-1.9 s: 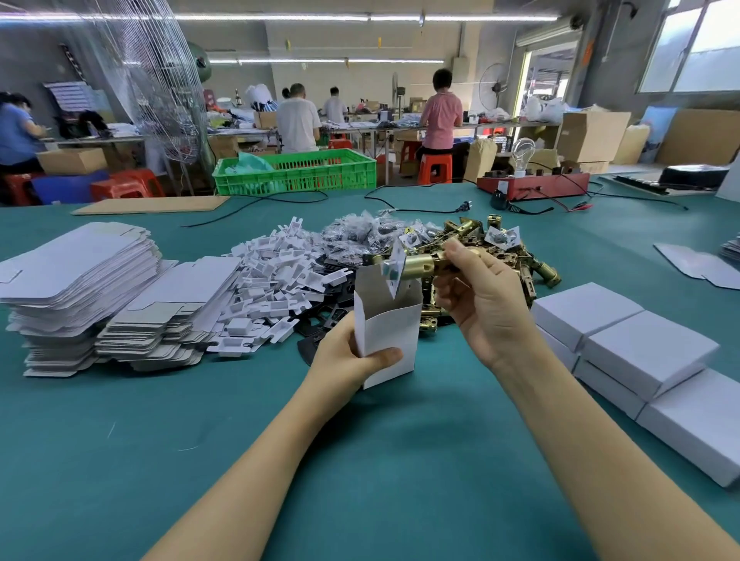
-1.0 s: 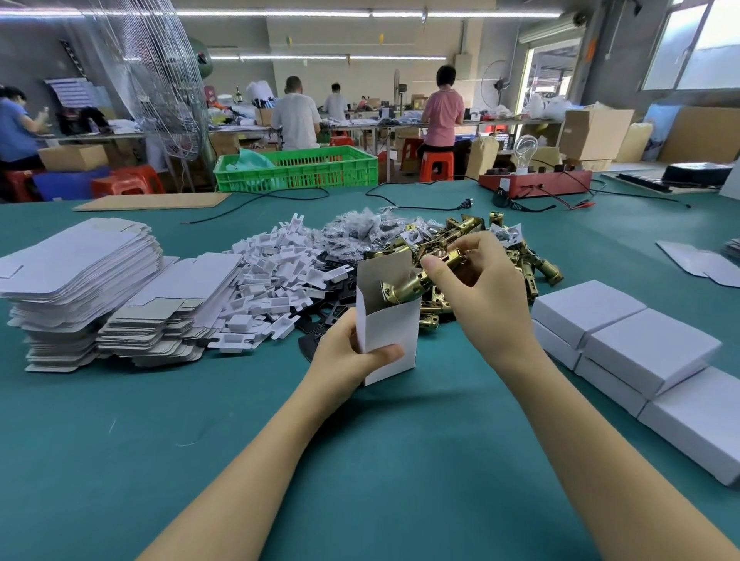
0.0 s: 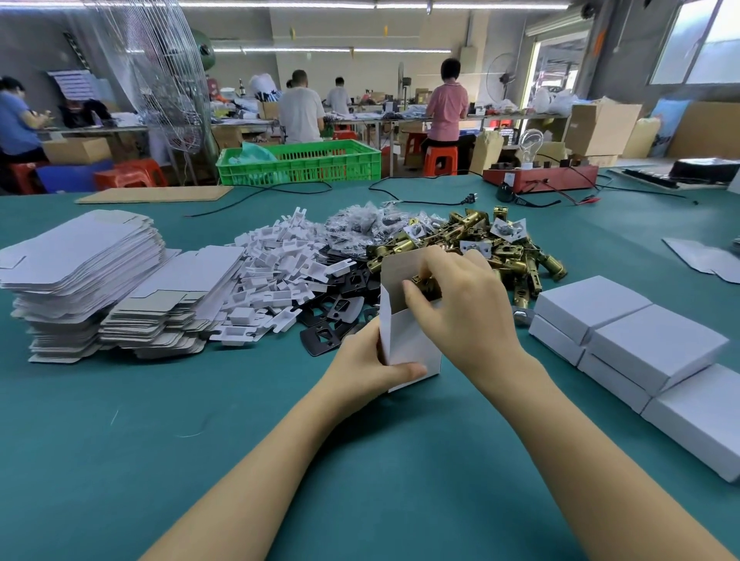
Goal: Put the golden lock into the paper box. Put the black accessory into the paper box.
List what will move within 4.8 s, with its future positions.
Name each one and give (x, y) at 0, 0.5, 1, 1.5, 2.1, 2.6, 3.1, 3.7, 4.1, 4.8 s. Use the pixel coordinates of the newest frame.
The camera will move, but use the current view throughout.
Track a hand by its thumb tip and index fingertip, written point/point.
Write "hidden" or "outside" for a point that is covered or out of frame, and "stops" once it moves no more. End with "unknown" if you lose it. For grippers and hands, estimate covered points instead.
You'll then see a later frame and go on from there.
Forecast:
black strike plate: (319, 339) (319, 339) (319, 339) (319, 339) (314, 334) (310, 312) (407, 237) (446, 271) (444, 234) (423, 260)
left hand: (426, 365)/(419, 322) (422, 367)/(419, 325) (422, 368)/(418, 328) (410, 344)/(403, 319) (334, 339)/(322, 312) (288, 302)/(301, 316) (378, 246)/(382, 233) (422, 344)/(395, 282) (415, 370)/(401, 317) (414, 368)/(400, 319)
right hand: (412, 279)/(427, 280) (449, 247)/(451, 265) (451, 276)/(453, 325) (437, 286)/(444, 320) (441, 288)/(442, 322) (441, 286)/(443, 315) (449, 255)/(461, 228) (460, 255)/(461, 253) (456, 228)/(475, 241) (446, 258)/(442, 248)

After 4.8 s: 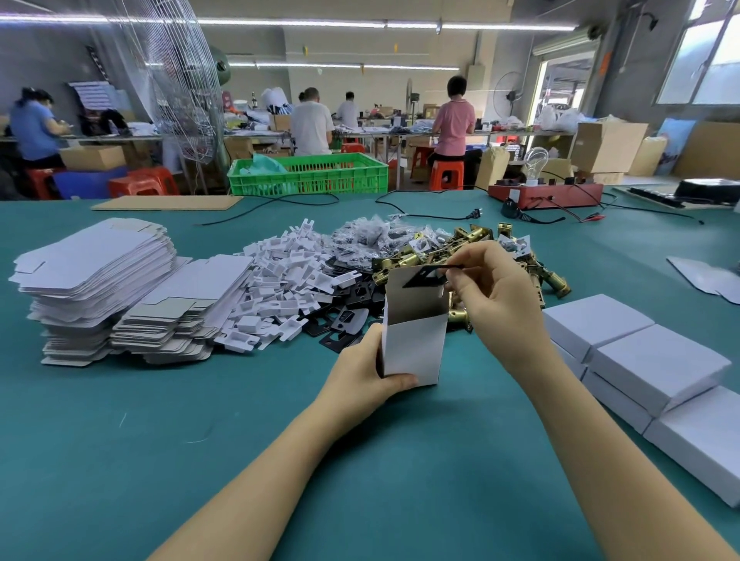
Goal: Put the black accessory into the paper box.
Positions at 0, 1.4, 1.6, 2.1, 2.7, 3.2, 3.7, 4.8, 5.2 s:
white paper box: (414, 332) (414, 332) (413, 332) (413, 333) (414, 331) (416, 332) (430, 352) (321, 283) (252, 275)
black strike plate: (428, 276) (417, 299) (412, 301) (413, 309) (420, 296) (489, 267) hidden (403, 355) (403, 355)
left hand: (416, 381)/(404, 332) (417, 380)/(407, 328) (417, 380)/(408, 329) (419, 380)/(410, 331) (420, 380)/(411, 329) (408, 381)/(413, 334) (411, 387)/(410, 353) (350, 318)/(337, 303) (294, 299)/(277, 306)
right hand: (450, 274)/(446, 264) (443, 280)/(426, 276) (434, 285)/(420, 281) (435, 294)/(421, 291) (445, 282)/(429, 279) (491, 268)/(498, 260) (439, 334)/(438, 329) (434, 298)/(425, 322) (334, 305)/(329, 296)

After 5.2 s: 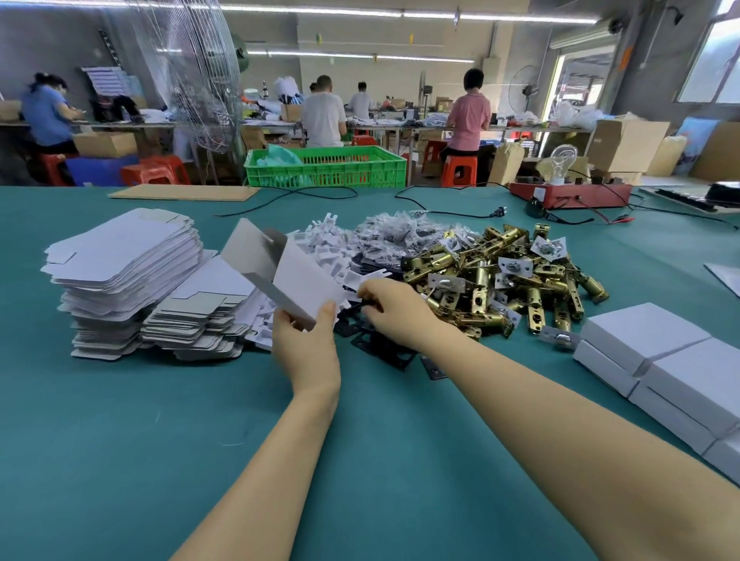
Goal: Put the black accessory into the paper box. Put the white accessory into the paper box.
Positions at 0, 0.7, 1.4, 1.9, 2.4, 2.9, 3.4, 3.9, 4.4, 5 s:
white paper box: (288, 273) (294, 273) (417, 300) (433, 320) (434, 320) (425, 320) (384, 283) (383, 285) (382, 286) (398, 292)
black strike plate: (435, 368) (435, 368) (435, 368) (435, 368) (435, 368) (435, 368) (435, 368) (444, 364) (494, 285) (505, 273)
white plastic insert: hidden hidden (492, 237) (448, 298) (464, 298) (448, 302) hidden hidden hidden hidden
left hand: (327, 298)/(312, 306) (332, 296)/(318, 303) (423, 348)/(416, 318) (432, 354)/(430, 324) (427, 354)/(423, 329) (426, 351)/(421, 327) (401, 328)/(387, 302) (399, 331)/(386, 306) (400, 331)/(386, 305) (409, 339)/(400, 308)
right hand: (366, 305)/(360, 295) (350, 306)/(346, 306) (511, 237)/(514, 224) (451, 286)/(437, 291) (471, 290)/(455, 296) (452, 295)/(427, 292) (464, 332)/(463, 328) (447, 355)/(440, 356) (486, 287)/(460, 288) (503, 257)/(495, 267)

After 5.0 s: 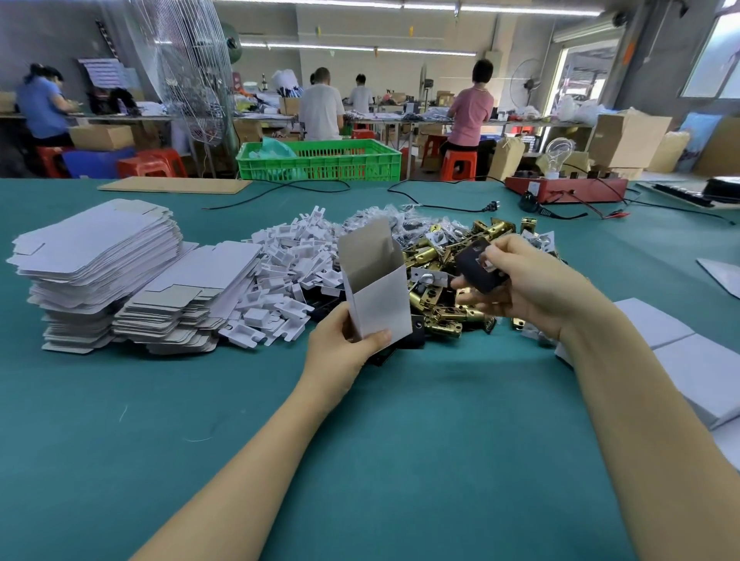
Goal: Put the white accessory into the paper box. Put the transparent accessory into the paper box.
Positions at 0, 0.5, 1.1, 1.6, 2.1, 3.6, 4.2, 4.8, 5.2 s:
white paper box: (377, 286) (410, 322) (408, 324) (407, 321) (408, 318) (344, 282) stops
black strike plate: (480, 266) (418, 299) (412, 313) (411, 312) hidden hidden hidden hidden hidden
left hand: (388, 334)/(378, 302) (405, 358)/(397, 330) (408, 358)/(396, 329) (404, 355)/(393, 331) (409, 359)/(400, 327) (363, 318)/(349, 302) stops
right hand: (483, 250)/(475, 261) (418, 280)/(407, 276) (425, 309)/(414, 306) (426, 311)/(411, 310) (426, 274)/(407, 280) (453, 282)/(458, 298) (400, 243)/(395, 235) (379, 256)/(374, 242) (385, 226)/(376, 222)

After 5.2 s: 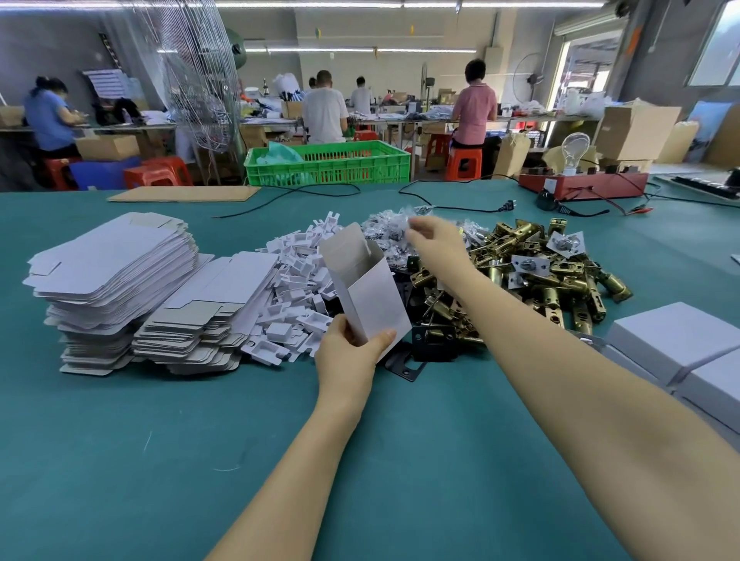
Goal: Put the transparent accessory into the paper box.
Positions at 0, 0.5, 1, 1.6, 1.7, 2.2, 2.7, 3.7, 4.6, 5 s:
white paper box: (369, 290) (416, 303) (419, 312) (419, 310) (421, 309) (426, 311) (448, 322) (465, 342) stops
small transparent screw bag: (414, 232) (477, 241) (442, 290) hidden hidden hidden hidden hidden hidden hidden
left hand: (391, 330)/(374, 318) (420, 345)/(403, 327) (424, 347)/(406, 329) (421, 353)/(407, 336) (422, 353)/(410, 333) (429, 357)/(417, 327) (445, 367)/(439, 338) (441, 339)/(432, 293) (439, 340)/(451, 314) (444, 346)/(451, 316)
right hand: (409, 233)/(400, 228) (488, 248)/(493, 227) (459, 280)/(444, 282) (451, 286)/(438, 290) (455, 269)/(440, 271) (457, 257)/(445, 256) (465, 314)/(453, 320) (499, 319)/(470, 342) (511, 299)/(455, 316) (486, 305)/(462, 311)

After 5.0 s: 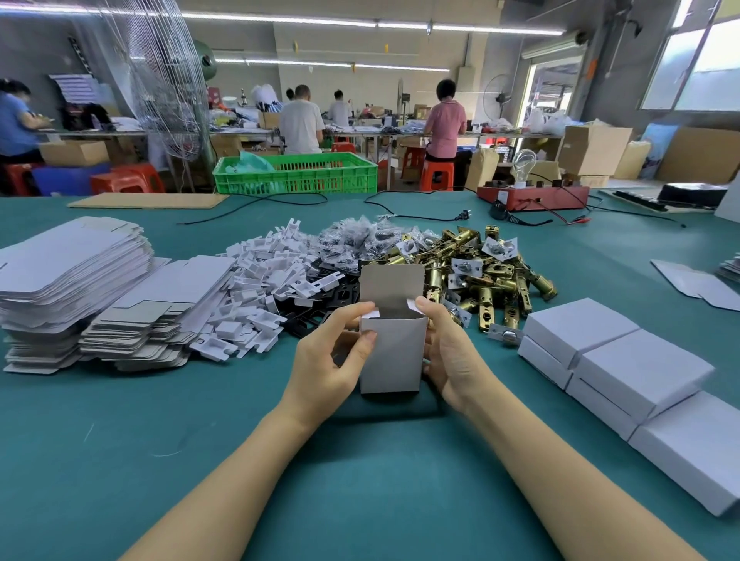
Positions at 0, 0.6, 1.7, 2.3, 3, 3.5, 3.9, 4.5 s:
left hand: (371, 336)/(374, 308) (372, 328)/(377, 306) (366, 322)/(371, 302) (359, 297)/(360, 289) (378, 308)/(383, 299) (377, 313)/(380, 311) (379, 317)/(381, 316) (388, 342)/(369, 287)
right hand: (409, 299)/(391, 305) (415, 299)/(413, 281) (414, 291)/(409, 296) (411, 297)/(403, 298) (411, 304)/(404, 301) (412, 312)/(406, 307) (410, 312)/(406, 313) (388, 334)/(399, 294)

